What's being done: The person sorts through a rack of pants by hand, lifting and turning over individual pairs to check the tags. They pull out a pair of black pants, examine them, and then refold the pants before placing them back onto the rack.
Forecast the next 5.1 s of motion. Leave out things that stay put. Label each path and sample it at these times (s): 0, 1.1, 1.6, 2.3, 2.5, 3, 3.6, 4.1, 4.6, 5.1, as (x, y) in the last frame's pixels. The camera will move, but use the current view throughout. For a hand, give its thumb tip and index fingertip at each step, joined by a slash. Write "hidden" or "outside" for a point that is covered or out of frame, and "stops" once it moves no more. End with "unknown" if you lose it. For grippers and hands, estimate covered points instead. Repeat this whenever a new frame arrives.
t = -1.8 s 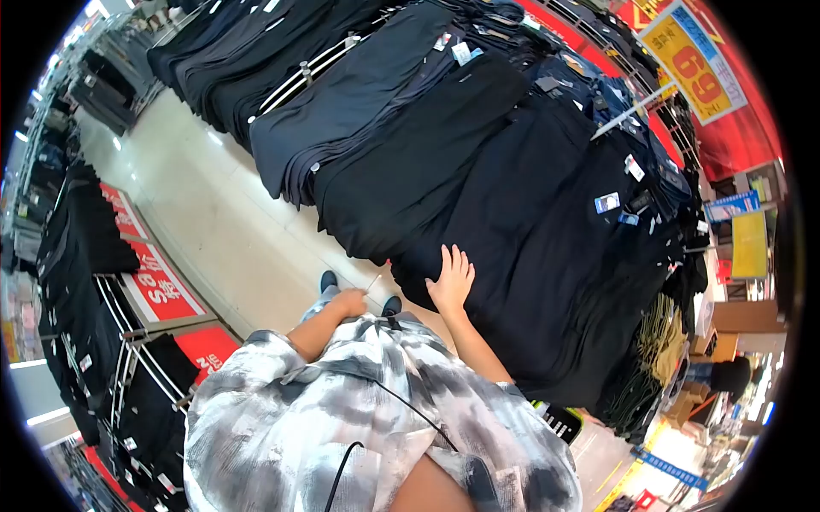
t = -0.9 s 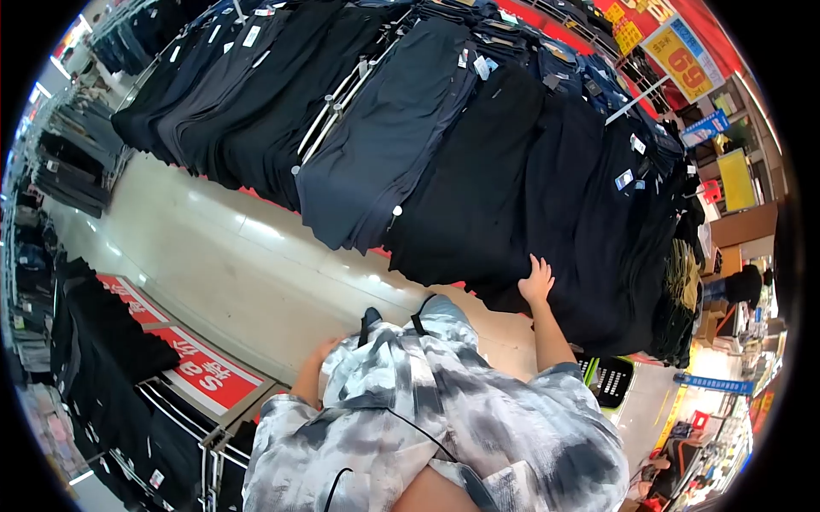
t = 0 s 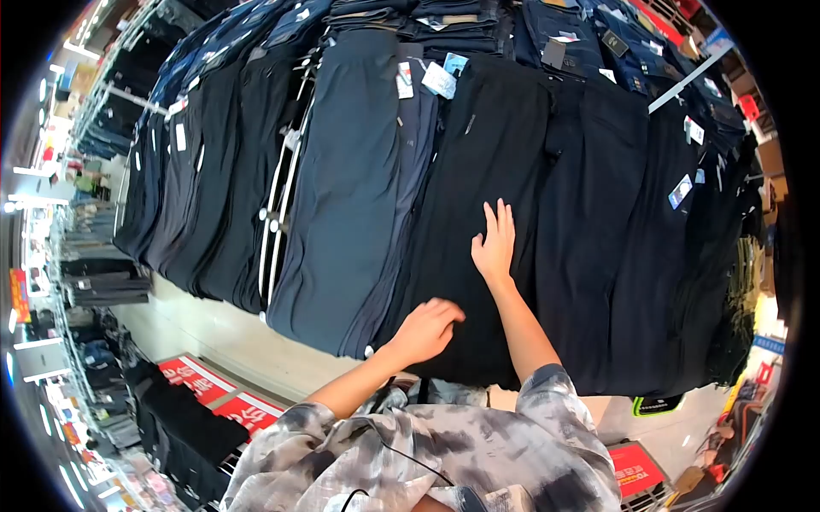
black pants with tags: (471, 205) (493, 161) (491, 163) (491, 168) (481, 157) (474, 213) (465, 323) (462, 329) (462, 336) (464, 343)
left hand: (449, 328)/(459, 317) (499, 81)/(493, 66) (503, 72)/(492, 62) (504, 59)/(491, 48) (511, 64)/(488, 37) (490, 273)/(512, 233) (439, 355)/(443, 324) (439, 370)/(434, 345) (444, 376)/(432, 356) (434, 381)/(442, 362)
right hand: (484, 235)/(488, 205) (481, 223)/(489, 196) (483, 223)/(491, 196) (483, 223)/(493, 196) (484, 221)/(493, 196) (474, 247)/(480, 231) (503, 341)/(514, 323) (476, 363)/(469, 347) (474, 380)/(479, 371) (472, 379)/(477, 367)

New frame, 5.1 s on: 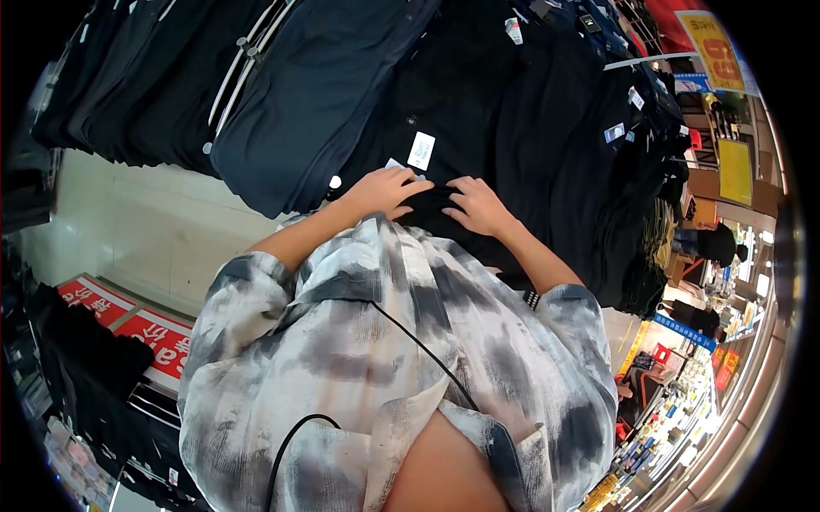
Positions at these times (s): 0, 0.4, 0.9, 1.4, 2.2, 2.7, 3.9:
black pants with tags: (433, 186) (436, 183) (442, 171) (444, 174) (448, 185) (446, 177) (432, 180)
left hand: (410, 212)/(425, 186) (416, 207)/(421, 180) (422, 165)/(424, 149) (435, 140)/(441, 148) (445, 149)/(431, 159) (419, 169)/(418, 159) (413, 187)/(414, 180)
right hand: (448, 213)/(452, 202) (451, 205)/(448, 184) (489, 154)/(471, 142) (469, 153)/(465, 127) (464, 168)/(476, 145) (469, 172)/(480, 136) (447, 191)/(454, 182)

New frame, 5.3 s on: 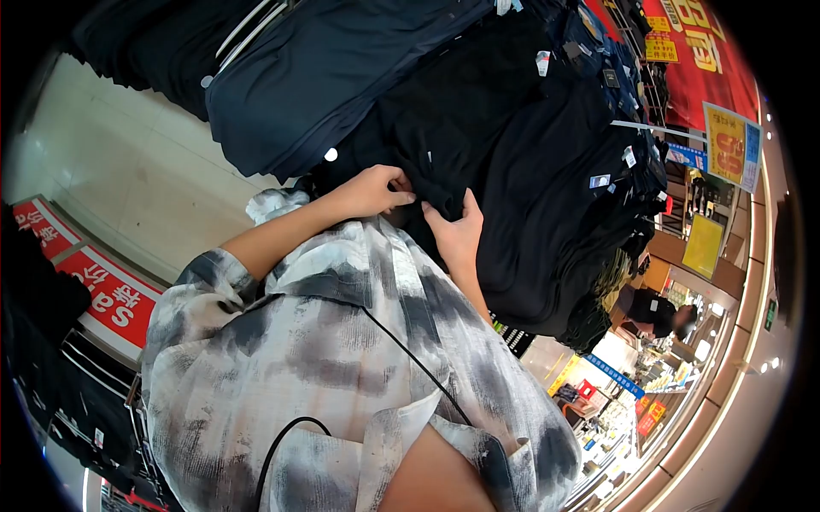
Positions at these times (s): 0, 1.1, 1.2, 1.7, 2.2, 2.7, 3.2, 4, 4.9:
black pants with tags: (433, 169) (432, 168) (430, 165) (446, 164) (447, 157) (445, 154) (437, 146) (410, 159) (430, 189)
left hand: (413, 200)/(407, 195) (375, 172)/(364, 165) (370, 161)/(357, 158) (411, 190)/(426, 171) (413, 179)/(424, 153) (422, 171)/(418, 177) (437, 116)/(444, 119) (411, 159)/(420, 133) (390, 165)/(397, 145)
right hand: (427, 203)/(439, 194) (470, 198)/(486, 174) (471, 200)/(487, 174) (469, 188)/(486, 168) (470, 188)/(486, 167) (467, 184)/(486, 165) (425, 199)/(440, 183) (413, 216)/(427, 199) (474, 202)/(479, 191)

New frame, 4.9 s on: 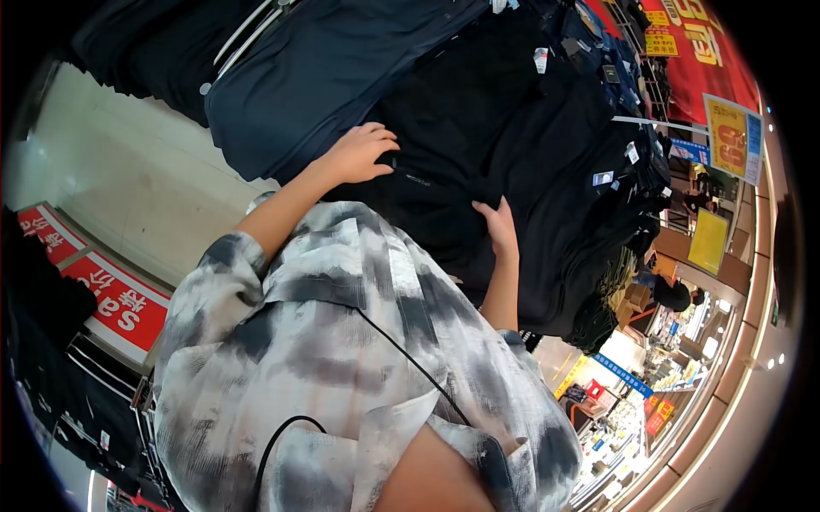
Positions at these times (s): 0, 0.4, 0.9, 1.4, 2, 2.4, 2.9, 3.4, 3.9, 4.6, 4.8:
black pants with tags: (429, 189) (434, 194) (409, 191) (425, 188) (426, 184) (464, 180) (417, 155) (369, 159) (381, 159) (403, 162) (393, 167)
left hand: (389, 167)/(395, 146) (399, 178)/(400, 162) (396, 177)/(398, 160) (392, 168)/(391, 153) (395, 147)/(394, 137) (453, 158)/(448, 145) (384, 141)/(379, 134) (353, 180)/(321, 154) (369, 190)/(339, 150) (391, 211)/(378, 193) (382, 210)/(371, 204)
right hand: (474, 201)/(479, 190) (474, 195)/(492, 183) (406, 171)/(413, 173) (472, 189)/(477, 194) (462, 193)/(467, 183) (500, 182)/(526, 171) (384, 199)/(392, 170) (385, 171)/(369, 157) (385, 197)/(385, 186) (393, 201)/(388, 192) (402, 182)/(399, 170)

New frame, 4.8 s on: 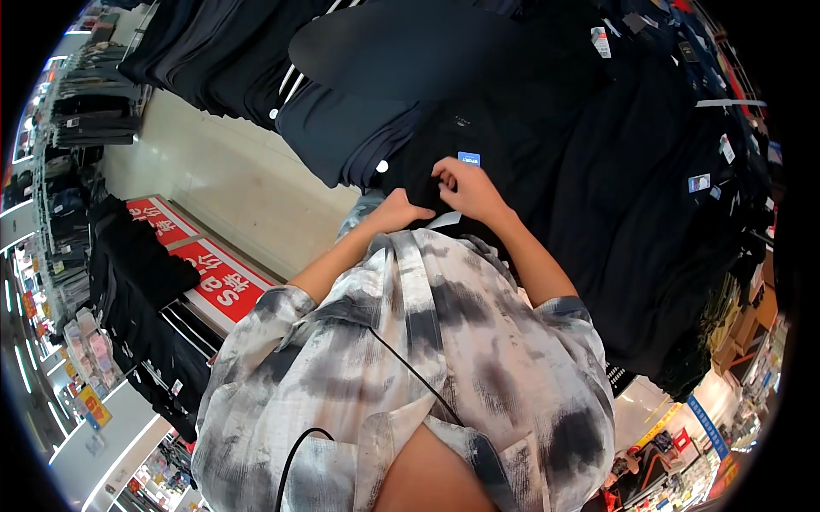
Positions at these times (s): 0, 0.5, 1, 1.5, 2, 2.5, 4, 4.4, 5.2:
black pants with tags: (438, 173) (437, 166) (451, 165) (464, 153) (456, 148) (447, 176) (416, 148) (419, 158) (412, 145)
left hand: (432, 215)/(425, 210) (435, 209)/(418, 200) (448, 205)/(446, 195) (465, 222)/(453, 207) (457, 208)/(454, 196) (427, 193)/(435, 180) (448, 100)/(431, 114) (450, 118)/(443, 127) (448, 111)/(443, 120)
right hand: (444, 187)/(439, 175) (460, 137)/(454, 122) (480, 189)/(481, 180) (463, 134)/(463, 114) (449, 132)/(447, 117) (477, 162)/(461, 151) (439, 107)/(443, 104) (443, 122)/(449, 123) (406, 151)/(423, 142)

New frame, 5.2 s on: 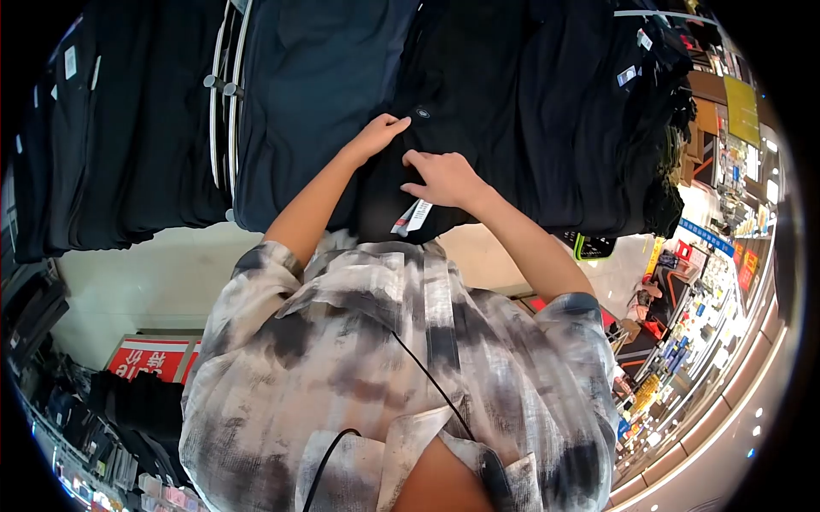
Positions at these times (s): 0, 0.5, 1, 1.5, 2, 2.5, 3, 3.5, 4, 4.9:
left hand: (409, 119)/(401, 127) (395, 207)/(400, 182) (398, 216)/(399, 188) (409, 199)/(405, 195) (416, 150)/(415, 156) (412, 158)/(407, 169) (409, 162)/(400, 172) (421, 159)/(394, 173) (415, 157)/(406, 164) (359, 199)/(348, 193)
right hand: (408, 187)/(416, 170) (401, 182)/(403, 177) (403, 155)/(410, 156) (408, 166)/(414, 162) (411, 162)/(419, 158) (411, 163)/(417, 159) (409, 165)/(414, 162) (412, 168)/(416, 164) (411, 170)/(417, 166) (465, 204)/(463, 200)

